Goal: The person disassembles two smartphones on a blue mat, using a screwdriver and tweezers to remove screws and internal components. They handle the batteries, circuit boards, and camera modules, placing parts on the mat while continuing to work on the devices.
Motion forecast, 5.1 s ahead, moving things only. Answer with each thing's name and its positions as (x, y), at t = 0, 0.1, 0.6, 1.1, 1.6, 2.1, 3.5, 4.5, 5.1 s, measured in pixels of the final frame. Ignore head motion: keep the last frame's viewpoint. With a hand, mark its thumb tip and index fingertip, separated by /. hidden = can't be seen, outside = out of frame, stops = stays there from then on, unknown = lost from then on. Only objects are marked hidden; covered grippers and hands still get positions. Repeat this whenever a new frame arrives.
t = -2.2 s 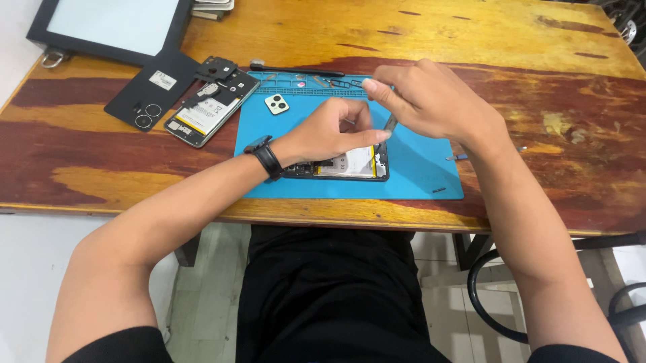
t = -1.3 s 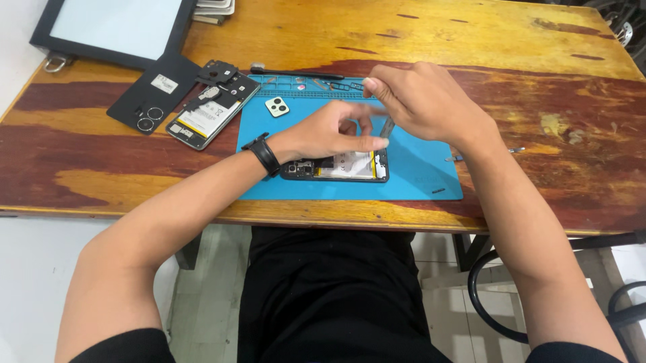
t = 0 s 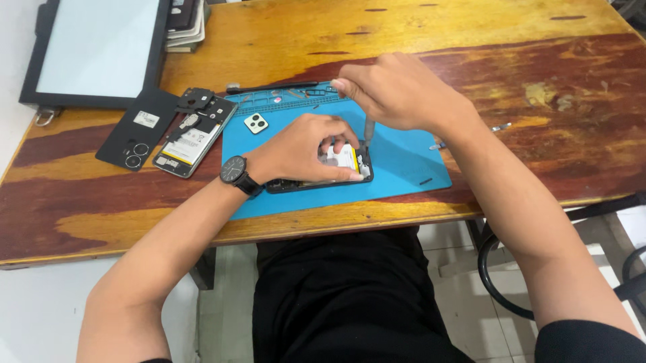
gray precision screwdriver: (369, 127) (371, 126) (369, 126) (366, 129) (361, 130) (365, 131) (366, 135) (354, 130) (352, 131)
opened black smartphone with white battery: (325, 167) (327, 166) (316, 168) (316, 168) (316, 168) (316, 168) (324, 169) (309, 158) (302, 166)
left hand: (355, 182)/(353, 148) (354, 189)/(354, 144) (339, 128)/(339, 119) (326, 116)/(320, 122) (316, 99)/(321, 103) (349, 134)/(343, 132) (348, 190)/(359, 124) (341, 176)/(344, 134) (345, 148)/(348, 128)
right hand: (338, 85)/(349, 90) (338, 84)/(351, 89) (338, 84)/(347, 87) (333, 76)/(348, 83) (327, 92)/(339, 91) (333, 88)/(352, 95) (334, 90)/(348, 95) (326, 82)/(341, 90) (325, 86)/(339, 96)

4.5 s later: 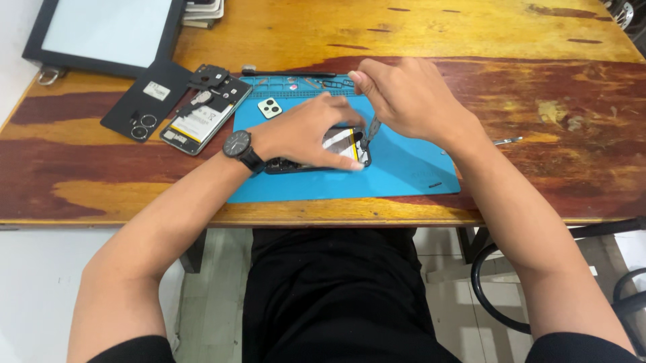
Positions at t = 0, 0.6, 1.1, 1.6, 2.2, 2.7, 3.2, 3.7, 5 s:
gray precision screwdriver: (374, 126) (373, 126) (373, 128) (374, 128) (375, 126) (377, 133) (373, 136) stops
left hand: (355, 170)/(361, 130) (364, 142)/(367, 124) (364, 158)/(362, 136) (362, 155)/(356, 132) (364, 145)/(338, 133) (368, 151)/(375, 139) (369, 154)/(366, 147) (374, 150)/(371, 143) (365, 157)/(360, 137)
right hand: (354, 75)/(366, 84) (352, 78)/(363, 91) (351, 83)/(364, 93) (350, 82)/(365, 94) (354, 81)/(364, 89) (353, 87)/(365, 96) (349, 91)/(359, 100) (345, 96)/(357, 104) (347, 96)/(356, 102)

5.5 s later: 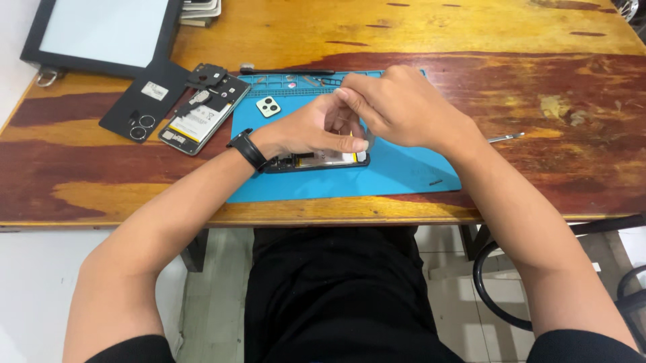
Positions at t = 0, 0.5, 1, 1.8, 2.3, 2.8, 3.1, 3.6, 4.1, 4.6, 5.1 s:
gray precision screwdriver: (370, 137) (368, 136) (375, 122) (372, 124) (374, 122) (372, 127) (372, 123) (371, 127) (370, 123) (367, 107) (360, 119)
opened black smartphone with white battery: (317, 157) (317, 157) (317, 157) (317, 157) (317, 157) (317, 157) (317, 157) (317, 157) (317, 157) (314, 148) (359, 159)
left hand: (359, 146)/(359, 130) (352, 137)/(324, 132) (359, 126)/(373, 122) (358, 127)/(369, 120) (374, 136)/(370, 130) (371, 141)/(367, 134) (365, 137)/(372, 103) (366, 133)/(356, 126) (365, 135)/(357, 132) (303, 174)/(300, 129) (354, 159)/(342, 133)
right hand: (343, 91)/(355, 100) (342, 92)/(349, 96) (354, 66)/(356, 70) (354, 69)/(358, 75) (350, 72)/(356, 74) (349, 77)/(355, 83) (349, 76)/(355, 82) (350, 80)/(355, 82) (347, 75)/(357, 77) (357, 51)/(363, 63) (348, 69)/(348, 76)

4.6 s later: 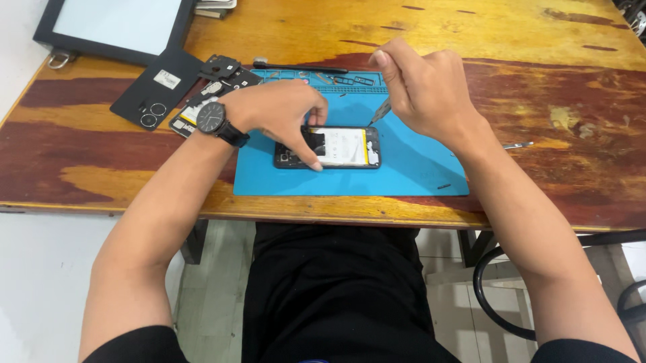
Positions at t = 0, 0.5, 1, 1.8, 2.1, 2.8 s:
gray precision screwdriver: (383, 110) (374, 121) (366, 123) (362, 121) (353, 127) (358, 130)
opened black smartphone with white battery: (327, 147) (371, 161) stops
left hand: (314, 172)/(312, 128) (366, 160)/(353, 134) (353, 99)/(346, 135) (365, 138)/(358, 120) (359, 134)/(356, 118) (369, 108)/(344, 116)
right hand: (378, 53)/(381, 66) (366, 71)/(365, 78) (360, 76)/(361, 81) (352, 74)/(354, 83) (339, 76)/(345, 81) (347, 82)/(347, 85)

